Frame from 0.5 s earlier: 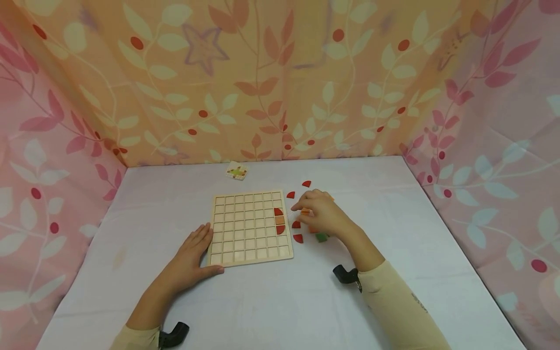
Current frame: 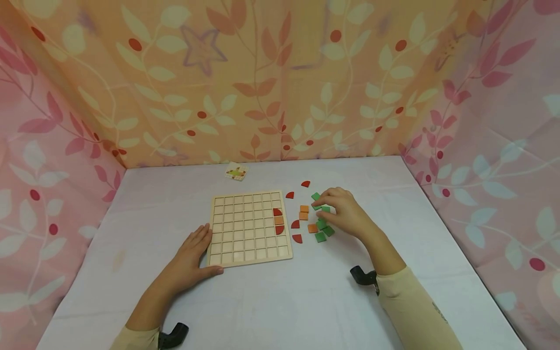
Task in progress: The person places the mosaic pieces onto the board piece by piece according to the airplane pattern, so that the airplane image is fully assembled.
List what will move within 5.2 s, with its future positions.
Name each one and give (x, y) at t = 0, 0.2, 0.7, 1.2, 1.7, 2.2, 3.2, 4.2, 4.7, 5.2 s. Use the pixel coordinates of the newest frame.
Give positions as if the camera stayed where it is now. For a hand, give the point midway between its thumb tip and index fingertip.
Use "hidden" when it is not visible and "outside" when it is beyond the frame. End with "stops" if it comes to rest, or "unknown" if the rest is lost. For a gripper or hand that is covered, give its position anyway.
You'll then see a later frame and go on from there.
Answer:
orange square tile: (312, 228) (312, 228) (312, 228) (311, 229) (312, 231) (311, 230) (300, 222) (273, 220) (269, 220) (268, 221)
right hand: (314, 213) (318, 211) (313, 223) (308, 229) (307, 231) (307, 231) (296, 223) (268, 219) (263, 220) (263, 221)

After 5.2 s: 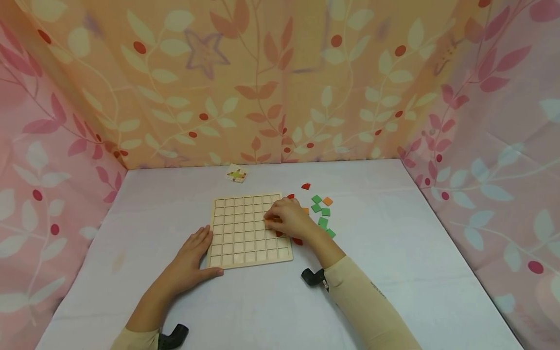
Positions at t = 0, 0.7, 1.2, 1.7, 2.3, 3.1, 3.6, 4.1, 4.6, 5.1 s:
right hand: (263, 223) (262, 224) (263, 225) (264, 227) (274, 217) (304, 213) (304, 219) stops

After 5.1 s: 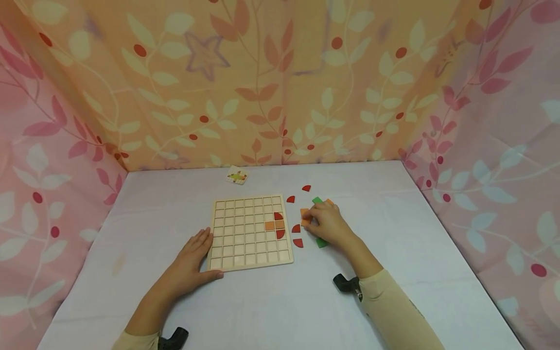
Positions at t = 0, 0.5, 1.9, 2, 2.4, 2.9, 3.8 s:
orange square tile: (304, 222) (305, 223) (293, 218) (289, 217) (273, 222) (270, 232) (270, 235)
right hand: (303, 223) (303, 224) (290, 218) (286, 218) (270, 222) (266, 231) (267, 236)

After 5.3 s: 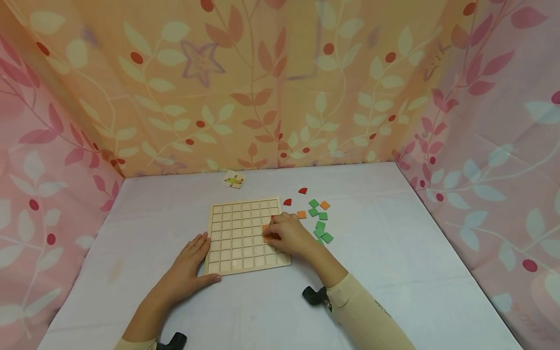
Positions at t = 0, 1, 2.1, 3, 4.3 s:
right hand: (263, 240) (264, 235) (304, 207) (323, 201) (324, 215)

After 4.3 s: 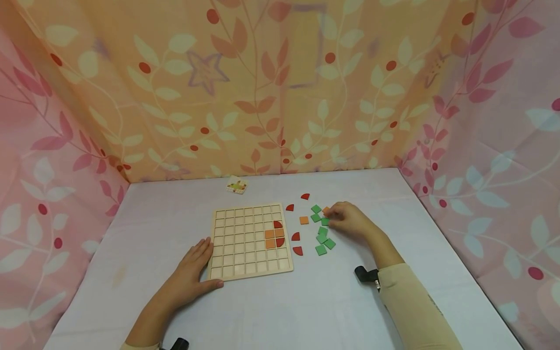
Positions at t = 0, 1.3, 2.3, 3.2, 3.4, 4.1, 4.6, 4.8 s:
green square tile: (325, 222) (318, 213) (273, 223) (260, 232) stops
right hand: (326, 221) (316, 216) (270, 224) (257, 233) (256, 235) (255, 237) (255, 237) (258, 232)

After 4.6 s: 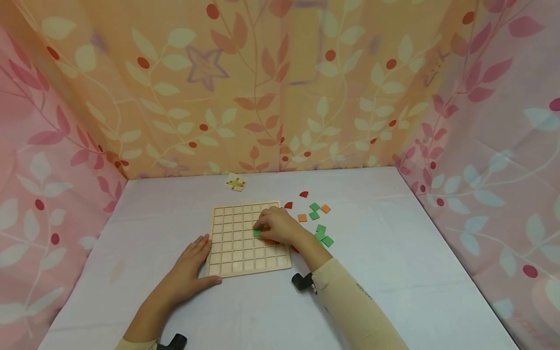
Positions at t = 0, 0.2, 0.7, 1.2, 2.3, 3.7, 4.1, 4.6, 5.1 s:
right hand: (253, 234) (257, 229) (283, 224) (309, 232) (318, 238) (318, 241) stops

